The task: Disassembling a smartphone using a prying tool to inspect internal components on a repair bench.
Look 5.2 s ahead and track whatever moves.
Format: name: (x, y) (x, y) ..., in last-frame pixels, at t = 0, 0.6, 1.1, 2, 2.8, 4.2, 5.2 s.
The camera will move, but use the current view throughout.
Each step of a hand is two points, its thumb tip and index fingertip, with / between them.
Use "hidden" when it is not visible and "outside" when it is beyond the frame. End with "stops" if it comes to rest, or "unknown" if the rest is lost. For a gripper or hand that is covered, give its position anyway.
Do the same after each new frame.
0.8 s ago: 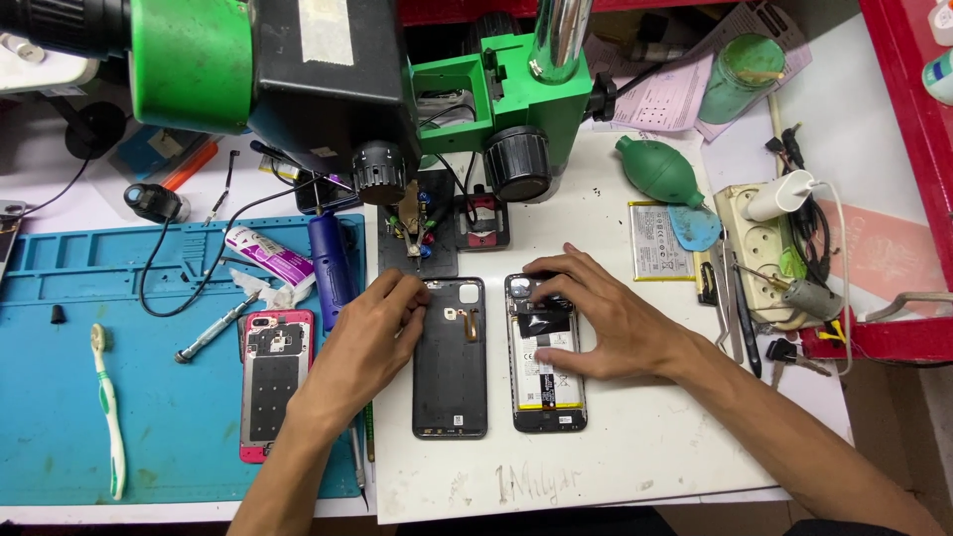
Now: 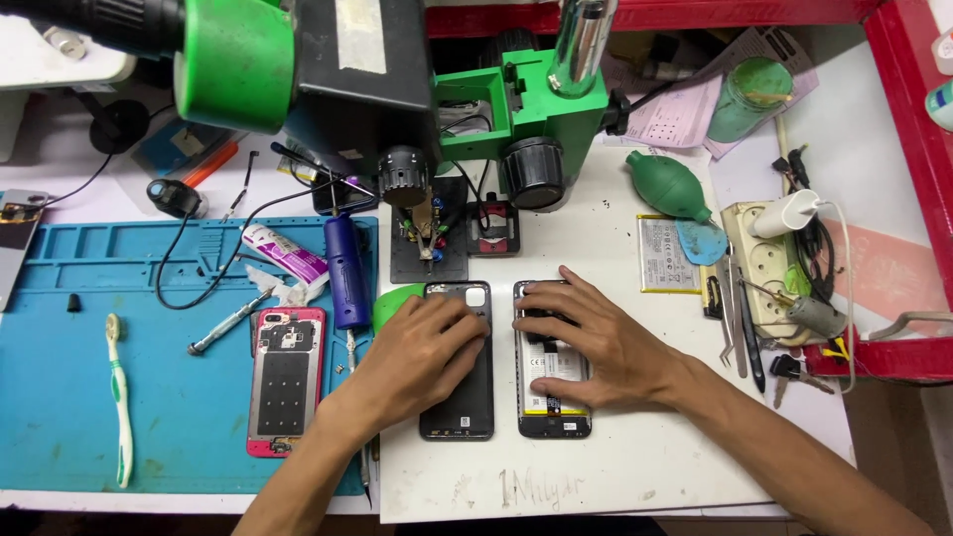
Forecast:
small silver precision screwdriver: (228, 320) (228, 320) (228, 320) (228, 320) (248, 338) (505, 313) hidden
left hand: (477, 343)/(477, 343) (471, 344)/(474, 340) (466, 342)/(465, 338) (239, 351)/(231, 345) (254, 343)/(259, 333) (501, 317)/(505, 311) (505, 328)/(531, 333)
right hand: (532, 388)/(515, 329) (528, 384)/(504, 325) (526, 385)/(502, 326) (519, 397)/(484, 334) (489, 408)/(461, 366) (586, 333)/(571, 309) (556, 349)/(550, 294)

